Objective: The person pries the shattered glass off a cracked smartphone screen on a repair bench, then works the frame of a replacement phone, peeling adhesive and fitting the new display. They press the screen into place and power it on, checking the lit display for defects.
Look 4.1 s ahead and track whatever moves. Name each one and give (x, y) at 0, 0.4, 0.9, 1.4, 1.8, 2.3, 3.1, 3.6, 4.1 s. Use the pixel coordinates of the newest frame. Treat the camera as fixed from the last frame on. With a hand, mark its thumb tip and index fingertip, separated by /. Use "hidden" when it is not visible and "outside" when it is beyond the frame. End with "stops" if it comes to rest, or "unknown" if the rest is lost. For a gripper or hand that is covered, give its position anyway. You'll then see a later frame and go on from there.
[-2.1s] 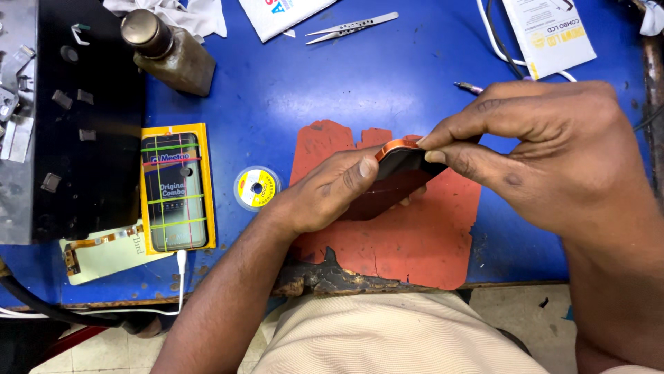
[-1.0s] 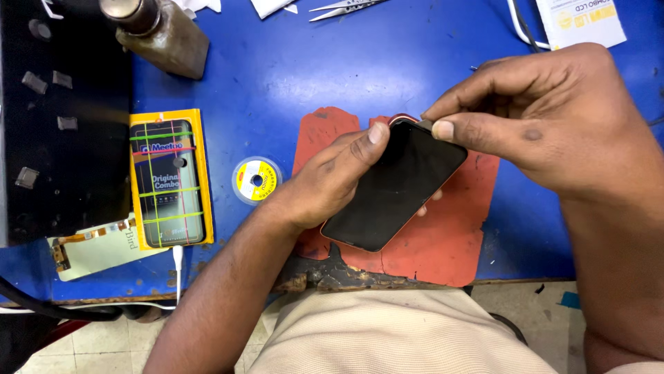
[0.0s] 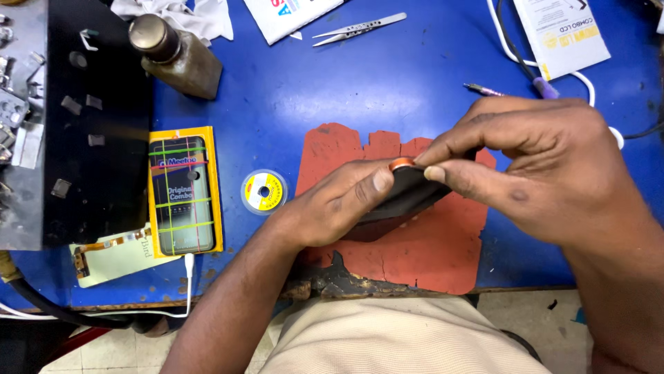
orange-framed smartphone: (399, 194) (405, 205) (401, 179) (389, 195) (399, 185) (417, 196) (413, 194) (387, 188) (393, 186)
small narrow razor blade piece: hidden hidden hidden (482, 151) (463, 162) hidden hidden (439, 143) (443, 136)
left hand: (387, 176)/(423, 182) (388, 205)/(432, 196) (410, 202)/(422, 170) (345, 133)/(426, 151) (349, 162)/(432, 142) (368, 229)/(441, 178) (355, 221)/(434, 170) (311, 135)/(426, 125) (320, 142)/(426, 123)
right hand: (441, 172)/(431, 154) (453, 199)/(438, 183) (442, 163)/(436, 144) (500, 148)/(508, 139) (474, 164)/(488, 151) (471, 185)/(480, 177) (468, 185)/(479, 179) (453, 152)/(463, 133) (450, 147)/(466, 133)

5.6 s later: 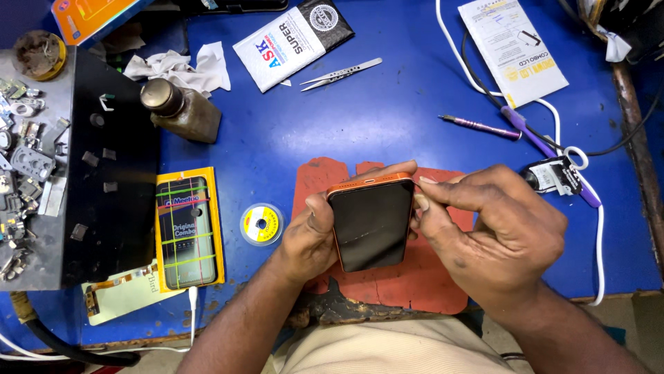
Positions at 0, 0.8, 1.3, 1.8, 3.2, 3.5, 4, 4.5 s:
orange-framed smartphone: (371, 223) (338, 174) (342, 208) (338, 173) (358, 210) (358, 212) (357, 213) (366, 221)
wide grey metal blade: (52, 197) (52, 197) (54, 202) (234, 95) (378, 177) (377, 177) (378, 177) (372, 178)
left hand: (304, 198)/(405, 170) (300, 137)/(347, 110) (318, 135)/(334, 118) (295, 129)/(348, 118) (334, 168)/(396, 185) (333, 167)/(396, 191) (333, 164)/(394, 192) (349, 170)/(379, 212)
right hand: (425, 190)/(434, 178) (436, 157)/(436, 151) (50, 223)/(6, 228) (223, 108)/(212, 114) (386, 172)/(383, 166) (385, 176)/(382, 172) (389, 173)/(384, 170) (382, 178)/(376, 168)

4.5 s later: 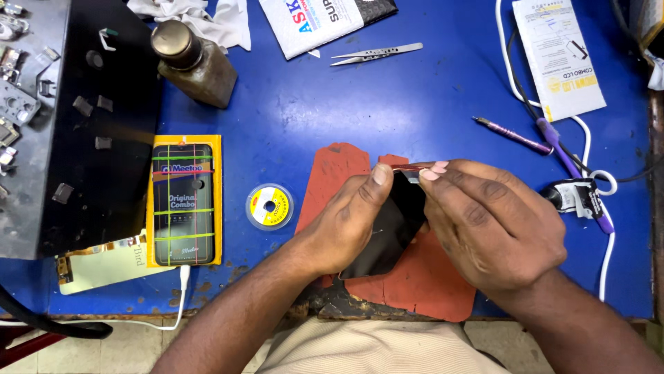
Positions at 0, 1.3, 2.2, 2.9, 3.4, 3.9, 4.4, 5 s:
orange-framed smartphone: (390, 220) (409, 240) (388, 199) (357, 212) (376, 226) (372, 226) (371, 225) (358, 229)
wide grey metal blade: (412, 177) (433, 226) (508, 176) (402, 254) (421, 247) (422, 239) (415, 221) (371, 218)
left hand: (384, 164)/(401, 212) (393, 229)/(445, 233) (346, 136)/(428, 147) (322, 193)/(313, 160) (335, 226)/(325, 203) (332, 226)/(324, 197) (324, 221)/(323, 202) (309, 214)/(331, 204)
right hand: (429, 180)/(432, 169) (463, 240)/(454, 212) (519, 193)/(533, 182) (421, 267)/(427, 254) (432, 249)/(435, 240) (427, 238)/(430, 230) (426, 216)/(428, 207) (384, 223)/(382, 207)

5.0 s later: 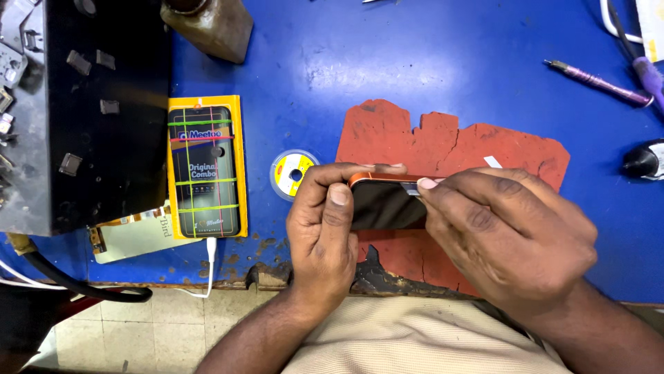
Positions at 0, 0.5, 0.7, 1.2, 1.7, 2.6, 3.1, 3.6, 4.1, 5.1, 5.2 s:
orange-framed smartphone: (399, 203) (400, 203) (398, 203) (395, 206) (398, 208) (397, 215) (391, 212) (387, 214) (387, 217) (396, 211) (398, 211)
wide grey metal blade: (411, 188) (413, 187) (410, 189) (407, 192) (412, 200) (413, 215) (402, 209) (395, 213) (399, 219) (408, 211) (410, 210)
left hand: (341, 186)/(366, 173) (341, 190)/(365, 180) (340, 188)/(366, 179) (340, 193)/(366, 181) (343, 197)/(368, 187) (342, 209)/(370, 199) (336, 198)/(367, 191) (337, 200)/(368, 194) (338, 209)/(366, 198) (346, 199)/(371, 191) (350, 198)/(372, 189)
right hand: (432, 196)/(432, 177) (431, 192)/(432, 178) (427, 191)/(429, 180) (426, 194)/(428, 183) (427, 202)/(431, 188) (426, 219)/(434, 206) (420, 211)/(424, 202) (409, 214)/(417, 206) (409, 219)/(419, 210) (428, 215)/(426, 203) (432, 216)/(434, 203)

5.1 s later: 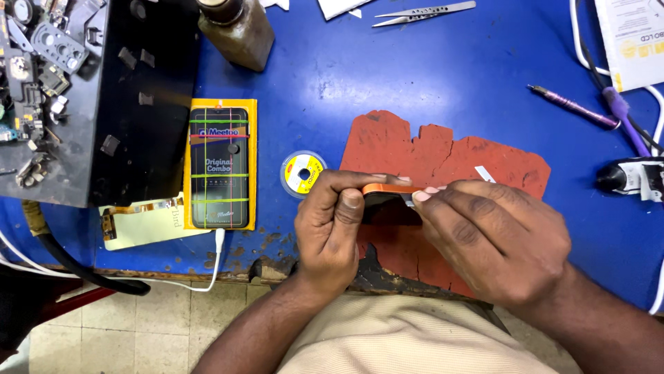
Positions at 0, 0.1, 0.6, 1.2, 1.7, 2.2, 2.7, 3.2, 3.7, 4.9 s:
orange-framed smartphone: (397, 204) (399, 203) (419, 202) (475, 191) (510, 219) (399, 166) (396, 186) (428, 236) (420, 261) (417, 262)
wide grey metal blade: (409, 201) (411, 200) (457, 183) (505, 168) (523, 194) (540, 194) (470, 207) (492, 206) (444, 211) (431, 223)
left hand: (354, 190)/(375, 185) (358, 190)/(376, 184) (360, 190)/(439, 163) (433, 208)/(498, 144) (478, 236)/(533, 174) (283, 117)/(386, 68) (291, 129)/(385, 100) (402, 154)/(460, 178) (399, 185)/(460, 212) (464, 284)/(463, 231)
right hand: (426, 206)/(426, 192) (430, 207)/(433, 192) (463, 185)/(478, 181) (497, 171)/(522, 172) (512, 196)/(544, 194) (534, 202)/(556, 181) (477, 237)/(473, 216) (505, 198)/(514, 192) (460, 217)/(462, 201) (451, 233)/(451, 213)

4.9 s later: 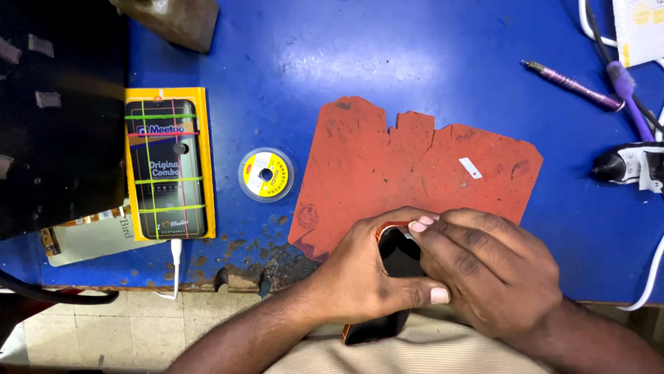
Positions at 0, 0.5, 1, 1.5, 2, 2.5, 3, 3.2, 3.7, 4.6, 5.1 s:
orange-framed smartphone: (392, 272) (400, 278) (399, 278) (398, 276) (398, 279) (402, 280) (409, 284) (414, 288) (413, 235) (388, 207) (383, 232)
wide grey metal blade: (407, 232) (420, 243) (416, 246) (411, 245) (407, 247) (413, 246) (424, 254) (433, 258) (529, 202) (470, 220) (470, 220)
left hand: (442, 299)/(443, 236) (443, 307)/(449, 246) (438, 303)/(452, 246) (431, 300)/(447, 241) (432, 302)/(446, 240) (437, 301)/(447, 253) (437, 313)/(450, 267) (441, 320)/(454, 275) (461, 287)/(482, 192) (329, 184)/(412, 140) (391, 213)/(391, 179)
right hand: (429, 242)/(428, 223) (429, 245)/(439, 233) (433, 254)/(439, 239) (434, 260)/(434, 244) (427, 264)/(432, 241) (432, 259)/(431, 238) (439, 268)/(436, 245) (447, 273)/(448, 254) (541, 210)/(553, 189) (471, 174)/(482, 172) (475, 187)/(478, 171)

